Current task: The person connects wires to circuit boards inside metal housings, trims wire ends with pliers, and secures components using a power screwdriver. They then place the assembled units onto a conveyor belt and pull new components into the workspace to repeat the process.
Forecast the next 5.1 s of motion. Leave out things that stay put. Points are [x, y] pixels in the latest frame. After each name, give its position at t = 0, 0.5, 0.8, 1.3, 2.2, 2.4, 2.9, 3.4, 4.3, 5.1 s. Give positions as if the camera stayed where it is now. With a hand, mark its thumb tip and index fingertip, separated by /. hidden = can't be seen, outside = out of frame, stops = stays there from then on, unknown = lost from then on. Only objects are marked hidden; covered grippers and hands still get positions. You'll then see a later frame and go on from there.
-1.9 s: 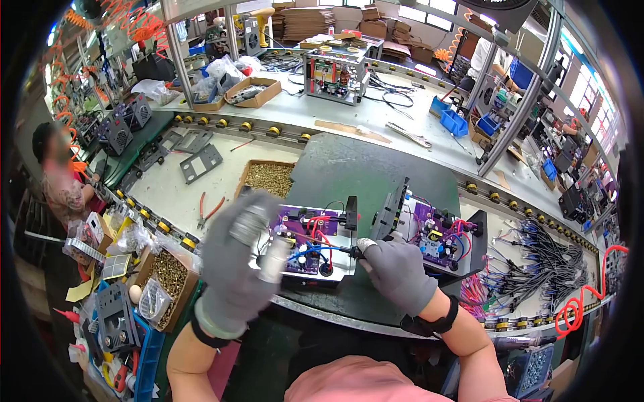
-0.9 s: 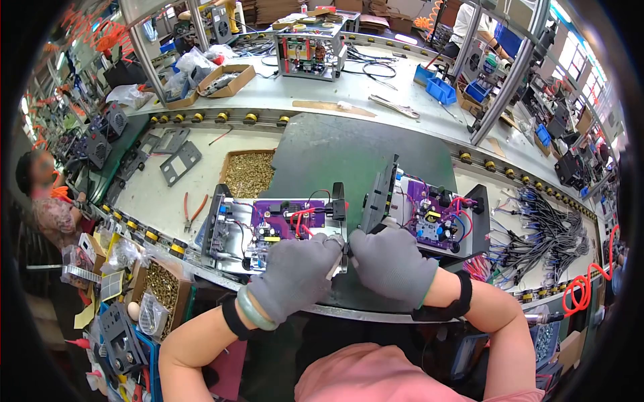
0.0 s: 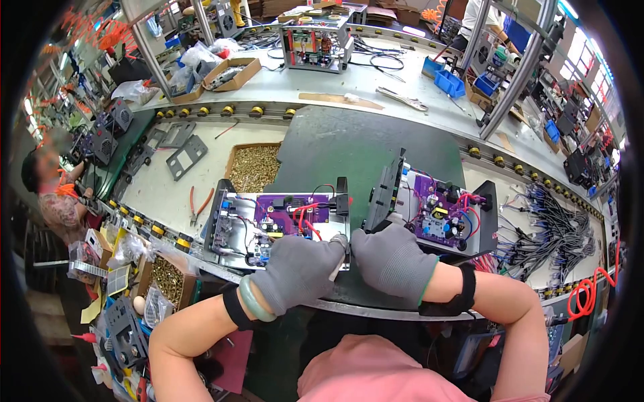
metal housing with purple circuit board: [281, 224] [273, 245] [273, 245] [273, 245] [282, 237] [281, 235] [277, 234] [279, 231] [279, 234] [274, 239]
black power cable with blue wire ends: [349, 248] [354, 241] [352, 246] [355, 245] [335, 244] [334, 246] [335, 247] [335, 249] [332, 247] [351, 245]
left hand: [336, 256]/[331, 250] [270, 247]/[268, 238] [317, 211]/[325, 197] [336, 206]/[333, 197] [310, 222]/[309, 216] [312, 220]/[311, 217] [316, 221]/[309, 217] [314, 217]/[311, 213] [314, 219]/[309, 214] [341, 217]/[342, 206]
right hand: [363, 257]/[367, 245] [378, 252]/[372, 230] [349, 213]/[340, 176] [341, 201]/[341, 190] [339, 235]/[355, 188] [341, 236]/[356, 190] [342, 236]/[355, 190] [342, 235]/[355, 191] [340, 236]/[356, 189] [361, 219]/[357, 193]

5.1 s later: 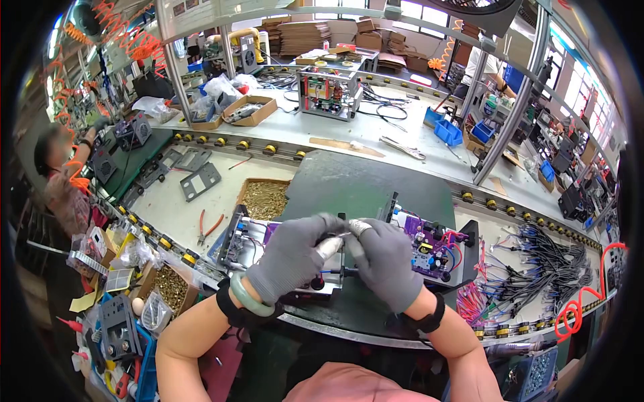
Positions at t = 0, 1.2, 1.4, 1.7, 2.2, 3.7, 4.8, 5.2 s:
metal housing with purple circuit board: [284, 253] [283, 259] [281, 249] [272, 248] stops
metal housing with purple circuit board: [429, 246] [429, 246] [429, 246] [429, 246] [429, 246] [434, 248] [450, 248] [450, 248]
black power cable with blue wire ends: [345, 271] [415, 304] [424, 308] stops
left hand: [338, 240]/[340, 233] [324, 241]/[328, 231] [306, 245]/[307, 220] [316, 269]/[316, 244] unknown
right hand: [354, 244]/[353, 223] [333, 257]/[343, 229] [377, 282]/[378, 251] [516, 271]/[516, 268] unknown

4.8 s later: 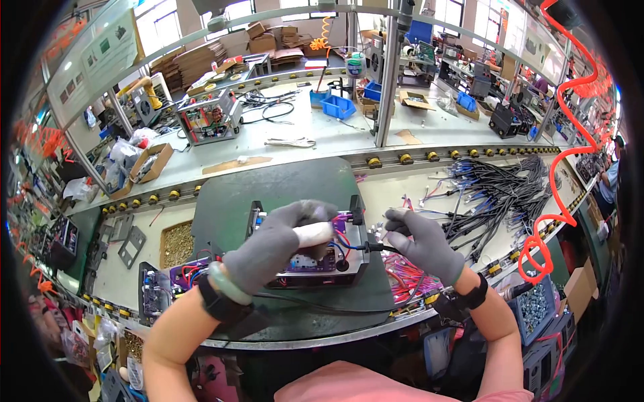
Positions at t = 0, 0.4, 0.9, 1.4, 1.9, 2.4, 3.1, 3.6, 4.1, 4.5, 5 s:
metal housing with purple circuit board: [186, 286] [186, 286] [186, 286] [186, 286] [186, 286] [186, 286] [186, 286] [186, 286] [186, 286] [194, 290] [200, 254]
metal housing with purple circuit board: [307, 246] [307, 246] [305, 243] [306, 239] [306, 238] [309, 238] [306, 239] [306, 237] [305, 244] [305, 241] [305, 203]
black power cable with blue wire ends: [376, 247] [371, 247] [363, 249] [360, 253] [358, 252] [384, 250] [360, 253] [356, 254] [412, 220] stops
left hand: [333, 234]/[338, 221] [366, 209]/[364, 208] [342, 224]/[336, 221] [333, 230]/[332, 229] [344, 228]/[336, 228] [353, 220]/[355, 216] [339, 222]/[335, 222] [341, 224]/[338, 223] [165, 273]/[154, 239] [175, 323]/[169, 305] [174, 274]/[171, 275]
right hand: [390, 236]/[389, 214] [367, 202]/[363, 183] [357, 220]/[360, 206] [360, 228]/[364, 207] [359, 227]/[363, 205] [366, 203]/[363, 189] [361, 224]/[365, 199] [360, 225]/[364, 203] [362, 224]/[362, 202] [308, 271]/[300, 249] [301, 176]/[307, 172]

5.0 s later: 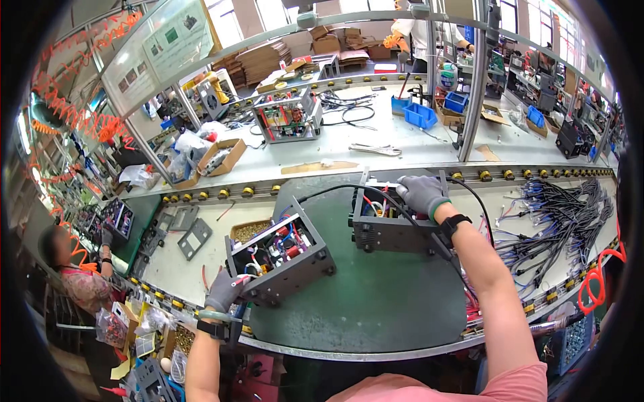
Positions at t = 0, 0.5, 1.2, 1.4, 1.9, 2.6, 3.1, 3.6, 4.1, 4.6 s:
metal housing with purple circuit board: [279, 257] [286, 287] [286, 289] [286, 289] [286, 289] [286, 289] [286, 289] [286, 289] [286, 289] [294, 296]
metal housing with purple circuit board: [401, 216] [404, 271] [430, 273] [421, 271] [419, 265] [418, 269] [411, 270] stops
green-handled cutting pliers: hidden hidden [460, 288] [465, 295] [481, 314] [415, 337] [424, 302] [403, 279] [397, 278] [292, 280]
left hand: [248, 277]/[243, 276] [253, 305]/[249, 295] [371, 280]/[377, 266] [385, 270]/[385, 262] [389, 268]/[387, 255] [374, 275]/[375, 269] [377, 271]/[373, 267] [381, 269]/[378, 266] [344, 280]/[344, 273] [266, 284]/[266, 279]
right hand: [399, 188]/[402, 184] [413, 244]/[411, 231] [462, 293]/[464, 290] [471, 284]/[472, 282] [492, 304]/[490, 299] [416, 353]/[424, 325] [438, 305]/[436, 288] [431, 278]/[429, 265] [415, 287]/[411, 273] [310, 292]/[317, 277]

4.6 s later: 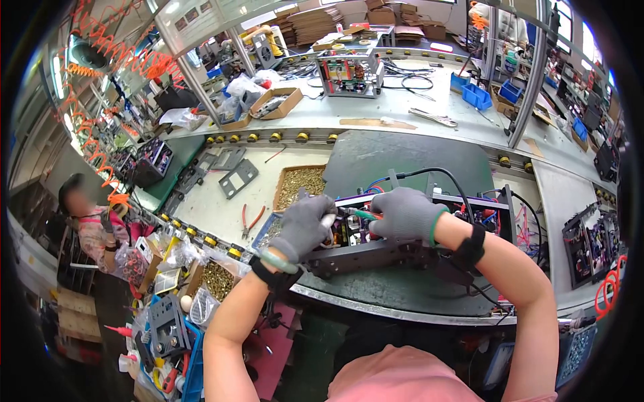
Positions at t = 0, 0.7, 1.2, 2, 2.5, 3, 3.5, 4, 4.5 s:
green-handled cutting pliers: [360, 214] [353, 213] [340, 225] [442, 293] [516, 274] hidden hidden hidden hidden
gray pneumatic screwdriver with orange coiled hose: [558, 326] [558, 326] [558, 326] [558, 326] [558, 326] [558, 326] [558, 326] [555, 325] [527, 300]
left hand: [328, 218]/[329, 213] [320, 232]/[321, 229] [312, 223]/[311, 219] [268, 261]/[267, 255] [286, 259]/[284, 254] [225, 293]/[220, 280] [226, 270]/[225, 260] [280, 217]/[289, 213] [203, 259]/[209, 259]
right hand: [379, 227]/[384, 215] [370, 223]/[382, 220] [362, 228]/[359, 220] [449, 303]/[451, 282] [517, 288]/[521, 276] [508, 267]/[512, 258] [524, 322]/[522, 318] [557, 329]/[564, 312] [496, 308]/[510, 283]

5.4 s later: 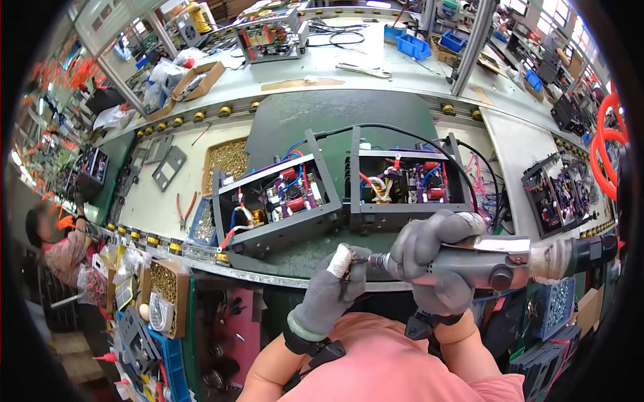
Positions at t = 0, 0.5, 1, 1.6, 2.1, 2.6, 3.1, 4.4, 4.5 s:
metal housing with purple circuit board: [275, 201] [275, 201] [275, 201] [276, 200] [276, 200] [273, 197] [273, 201] [203, 202] [203, 202]
gray pneumatic screwdriver with orange coiled hose: [483, 263] [474, 276] [437, 259] [443, 234] [450, 228] [441, 216] [327, 130] [293, 104] [347, 147]
small brass screw: [358, 260] [345, 262] [309, 264] [309, 255] [333, 259] [328, 249] hidden hidden hidden
left hand: [340, 250]/[364, 256] [334, 252]/[357, 255] [304, 250]/[332, 253] [242, 195]/[230, 205] [252, 206]/[239, 202] [245, 223]/[233, 219] [261, 207]/[250, 199] [193, 192]/[201, 194] [189, 224]/[201, 213]
right hand: [437, 281]/[442, 221] [441, 311]/[442, 255] [403, 296]/[392, 223] [416, 249]/[415, 185] [430, 236]/[429, 185] [407, 225]/[413, 176] [279, 145]/[287, 113] [222, 155]/[214, 119] [264, 195]/[256, 144]

